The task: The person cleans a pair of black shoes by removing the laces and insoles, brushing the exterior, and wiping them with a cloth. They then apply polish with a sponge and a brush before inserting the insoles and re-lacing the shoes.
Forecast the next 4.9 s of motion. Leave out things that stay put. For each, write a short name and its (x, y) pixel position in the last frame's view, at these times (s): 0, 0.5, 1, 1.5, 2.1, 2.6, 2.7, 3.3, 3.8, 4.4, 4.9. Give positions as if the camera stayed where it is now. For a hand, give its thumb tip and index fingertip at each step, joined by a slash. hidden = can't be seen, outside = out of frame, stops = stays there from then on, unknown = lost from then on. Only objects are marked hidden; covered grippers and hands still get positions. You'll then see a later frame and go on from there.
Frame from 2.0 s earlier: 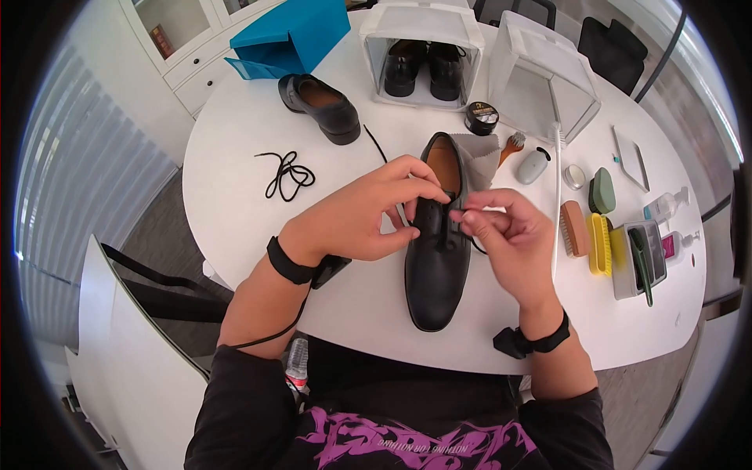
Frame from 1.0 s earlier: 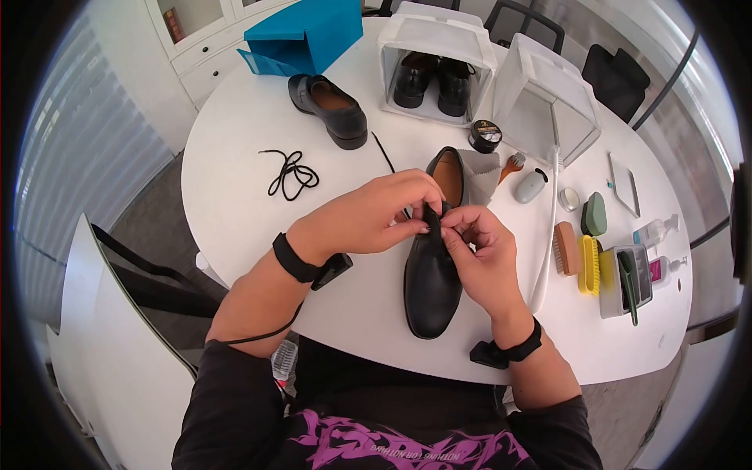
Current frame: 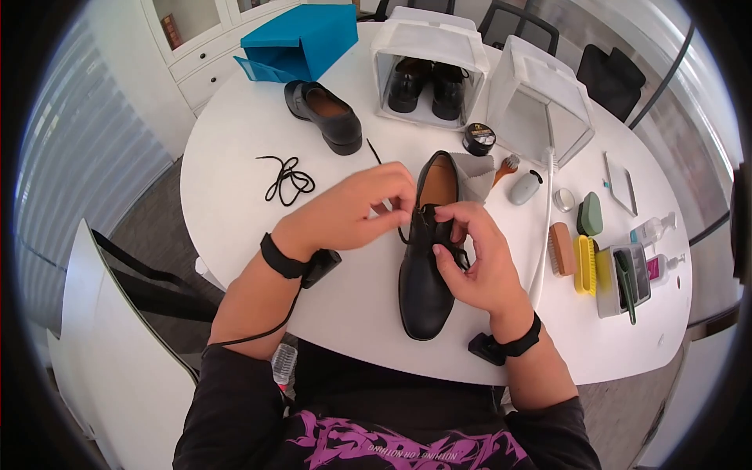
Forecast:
black shoelace: (409, 229) (386, 201) (403, 236) (401, 233) (404, 237) (405, 218) (397, 212) (398, 238) (400, 216) (401, 233) (404, 224)
left hand: (403, 221)/(404, 215) (301, 117)/(305, 118) (377, 175)/(366, 176) (408, 212)/(414, 218) (412, 210)/(416, 211) (373, 147)/(382, 136) (348, 129)/(357, 115) (411, 237)/(412, 200) (379, 156)/(387, 142) (405, 227)/(379, 252) (404, 224)/(403, 214)
right hand: (442, 246)/(441, 214) (467, 247)/(468, 215) (460, 255)/(460, 224) (443, 265)/(448, 237) (441, 265)/(448, 236) (461, 236)/(461, 229) stops

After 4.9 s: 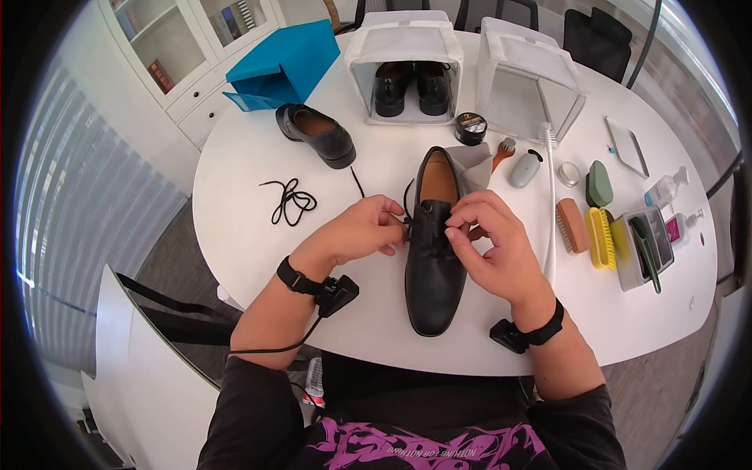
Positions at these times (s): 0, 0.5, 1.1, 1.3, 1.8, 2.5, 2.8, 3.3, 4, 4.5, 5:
black shoelace: (404, 227) (405, 231) (380, 217) (366, 216) (381, 240) (448, 230) (447, 234) (446, 236) (445, 231) (444, 236) (438, 237)
left hand: (403, 227)/(403, 217) (403, 222)/(400, 211) (299, 145)/(301, 132) (245, 147)/(246, 131) (339, 161)/(350, 144) (437, 236)/(457, 213) (434, 234)/(449, 217) (435, 235)/(443, 224) (433, 236)/(444, 209) (432, 234)/(436, 215) (433, 235)/(436, 219)
right hand: (453, 234)/(455, 225) (454, 231)/(458, 226) (454, 230)/(459, 226) (456, 226)/(461, 217) (460, 221)/(459, 226) (460, 221)/(455, 225) (461, 233)/(452, 229) (454, 242)/(448, 231) (455, 241)/(452, 232) (454, 244)/(453, 234) (450, 246)/(454, 240)

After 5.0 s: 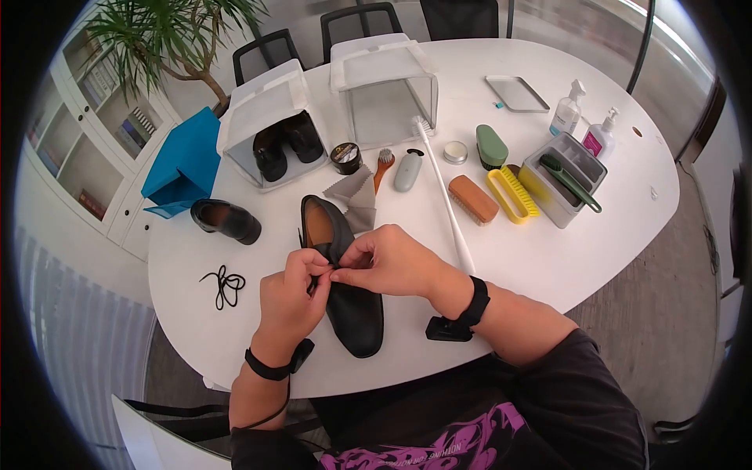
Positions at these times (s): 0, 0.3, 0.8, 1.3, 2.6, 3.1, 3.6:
black shoelace: (329, 273) (334, 268) (335, 264) (344, 253) (344, 261) (324, 264) (324, 263)
left hand: (326, 273)/(317, 260) (328, 273)/(318, 262) (328, 272)/(319, 256) (328, 279)/(309, 240) (298, 274)/(298, 252) (311, 272)/(308, 263) (318, 273)/(312, 264)
right hand: (342, 276)/(347, 268) (344, 272)/(350, 272) (345, 271)/(347, 265) (355, 246)/(354, 242) (351, 224)/(345, 216) (329, 261)/(325, 256) (332, 262)/(329, 257)

